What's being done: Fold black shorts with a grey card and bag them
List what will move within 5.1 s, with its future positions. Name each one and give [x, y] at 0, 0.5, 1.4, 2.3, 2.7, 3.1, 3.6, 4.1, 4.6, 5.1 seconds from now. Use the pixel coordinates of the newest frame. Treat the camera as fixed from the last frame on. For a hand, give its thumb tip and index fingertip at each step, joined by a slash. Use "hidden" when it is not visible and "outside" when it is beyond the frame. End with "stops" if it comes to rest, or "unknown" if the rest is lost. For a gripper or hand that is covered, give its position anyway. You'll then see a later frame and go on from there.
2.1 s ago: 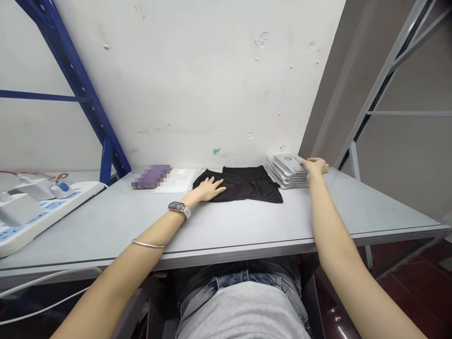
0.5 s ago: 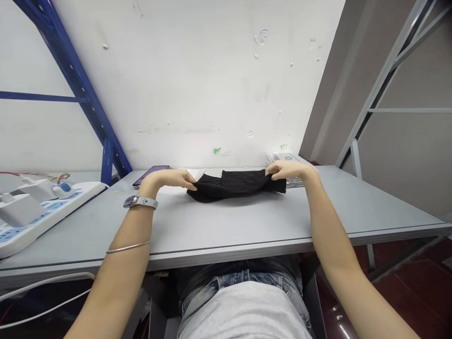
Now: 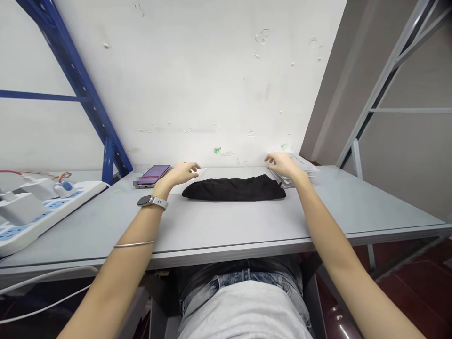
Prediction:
black fabric garment (shorts): [235, 189] [228, 193] [244, 204] [258, 208] [258, 208] [254, 204] [248, 189] [247, 185] [243, 183] [235, 185]
left hand: [200, 175]/[202, 173] [222, 193]/[221, 197] [221, 196]/[225, 197] [237, 211]/[243, 211] [231, 200]/[241, 199] [232, 205]/[246, 199] [233, 216]/[245, 196] [237, 189]/[239, 171] [237, 192]/[243, 190] [230, 177]/[226, 174]
right hand: [268, 167]/[264, 164] [258, 188]/[247, 186] [235, 188]/[236, 191] [236, 162]/[236, 165] [240, 173]/[234, 173] [278, 207]/[252, 201] [259, 190]/[249, 191] [256, 183]/[253, 168] [257, 208]/[245, 180] [242, 180]/[240, 176]

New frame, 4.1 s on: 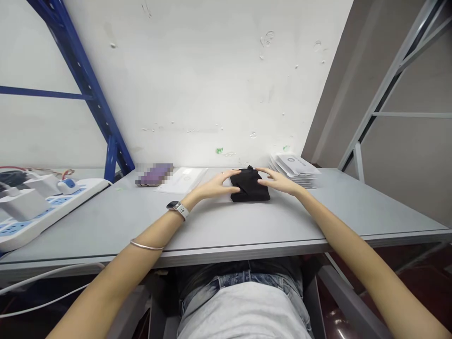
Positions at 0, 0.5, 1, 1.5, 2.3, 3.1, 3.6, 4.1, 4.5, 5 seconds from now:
black fabric garment (shorts): [249, 186] [245, 184] [237, 186] [233, 188] [240, 185] [233, 181] [234, 178] [235, 187] [230, 186] [231, 188]
translucent plastic bag with grey card: [182, 179] [182, 179] [182, 179] [180, 178] [207, 188] [205, 186] [206, 185] [210, 185] [209, 184] [215, 182]
left hand: [240, 190]/[241, 172] [239, 192]/[245, 191] [233, 177]/[229, 175] [202, 174]/[202, 174] [219, 189]/[217, 192] [221, 182]/[222, 188] [225, 181]/[226, 185] [228, 176]/[232, 181] stops
right hand: [258, 184]/[255, 169] [259, 209]/[247, 181] [244, 180]/[243, 177] [243, 187]/[237, 184] [240, 201]/[234, 181] [229, 196]/[224, 183] [227, 192]/[221, 183] [228, 194]/[220, 186] [221, 193]/[217, 192] [227, 195]/[221, 185]

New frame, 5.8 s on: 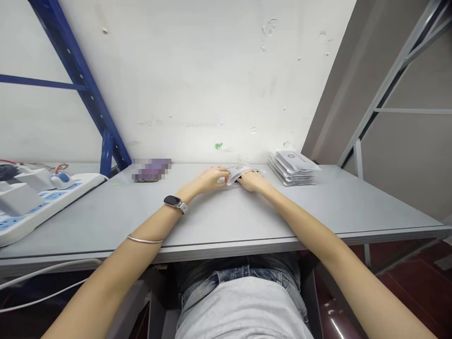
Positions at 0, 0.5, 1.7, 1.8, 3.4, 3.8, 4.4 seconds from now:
black fabric garment (shorts): [239, 180] [252, 175] hidden hidden hidden hidden hidden
translucent plastic bag with grey card: [238, 173] [242, 172] [231, 184] [231, 188] [282, 148] [293, 157] [292, 160]
left hand: [226, 185]/[225, 186] [225, 185]/[225, 188] [223, 171]/[226, 165] [234, 175]/[233, 170] [216, 179]/[214, 173] unknown
right hand: [238, 180]/[237, 178] [231, 184]/[228, 186] [235, 171]/[233, 164] [230, 179]/[227, 171] [293, 147]/[293, 148] [306, 156]/[311, 156] [277, 155]/[280, 152]

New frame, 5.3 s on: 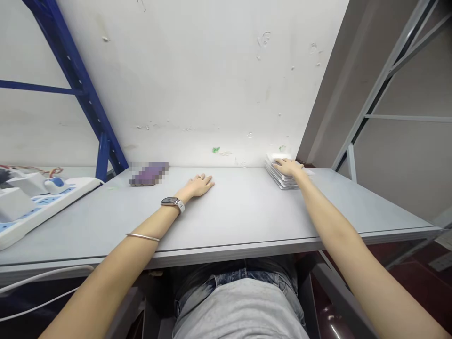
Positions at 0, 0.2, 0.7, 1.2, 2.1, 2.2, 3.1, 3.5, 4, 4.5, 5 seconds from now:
translucent plastic bag with grey card: [287, 165] [287, 165] [287, 165] [286, 161] [227, 179] [227, 178] [211, 175] [219, 177] [231, 173] stops
left hand: [214, 182]/[212, 178] [214, 183]/[212, 178] [213, 183]/[209, 181] [214, 183]/[209, 182] [214, 184]/[223, 177] [211, 182]/[219, 176] [232, 187]/[229, 187] [227, 180]/[225, 184] [217, 182]/[219, 184] [216, 183]/[216, 183] [223, 180]/[225, 182]
right hand: [274, 163]/[276, 160] [273, 164]/[275, 160] [274, 159]/[280, 152] [276, 167]/[280, 166] [241, 186]/[237, 184] [244, 183]/[242, 182] [230, 186]/[235, 189] [241, 180]/[241, 186] [257, 176]/[254, 178] [260, 176]/[256, 177] [240, 180]/[235, 178]

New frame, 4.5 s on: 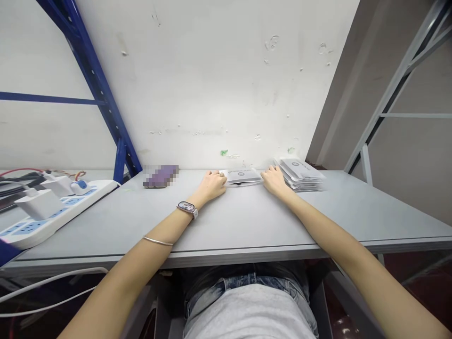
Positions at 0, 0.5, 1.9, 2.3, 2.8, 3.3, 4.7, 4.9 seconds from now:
black fabric garment (shorts): hidden [240, 182] [259, 187] [259, 188] [259, 188] [255, 189] [242, 193] [244, 209]
translucent plastic bag with grey card: [242, 176] [239, 175] [202, 180] [197, 177] [192, 179] stops
left hand: [225, 185]/[224, 185] [231, 182]/[233, 184] [198, 190]/[199, 188] [216, 190]/[213, 181] [206, 189]/[203, 186] [215, 179]/[215, 177] [200, 147]/[204, 165] [219, 172]/[215, 187]
right hand: [268, 179]/[264, 179] [248, 182]/[243, 180] [277, 183]/[268, 188] [261, 186]/[269, 186] [265, 188]/[274, 187] [259, 161]/[260, 166] [292, 146]/[280, 158] [269, 175]/[268, 182]

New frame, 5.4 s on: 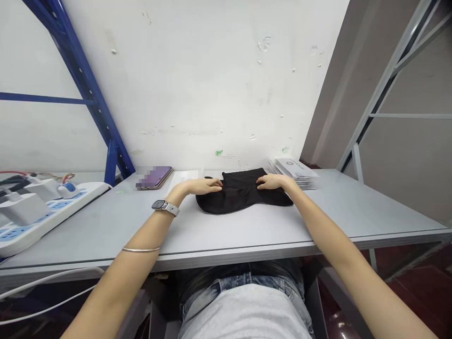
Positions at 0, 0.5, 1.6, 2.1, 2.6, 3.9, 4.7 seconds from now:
black fabric garment (shorts): [240, 192] [246, 192] [246, 185] [239, 184] [238, 188] stops
packaged garment in plastic bag with grey card: [294, 169] [294, 169] [294, 169] [294, 169] [289, 166] [229, 176] [228, 175]
left hand: [220, 188]/[222, 188] [204, 187]/[204, 184] [195, 192]/[197, 189] [207, 191]/[209, 187] [210, 186]/[212, 180] [233, 185]/[233, 186] [207, 174]/[208, 179]
right hand: [260, 187]/[256, 185] [262, 188]/[262, 187] [222, 195]/[222, 184] [244, 176]/[244, 166] [280, 161]/[282, 161] [234, 182]/[232, 185] [256, 174]/[251, 176]

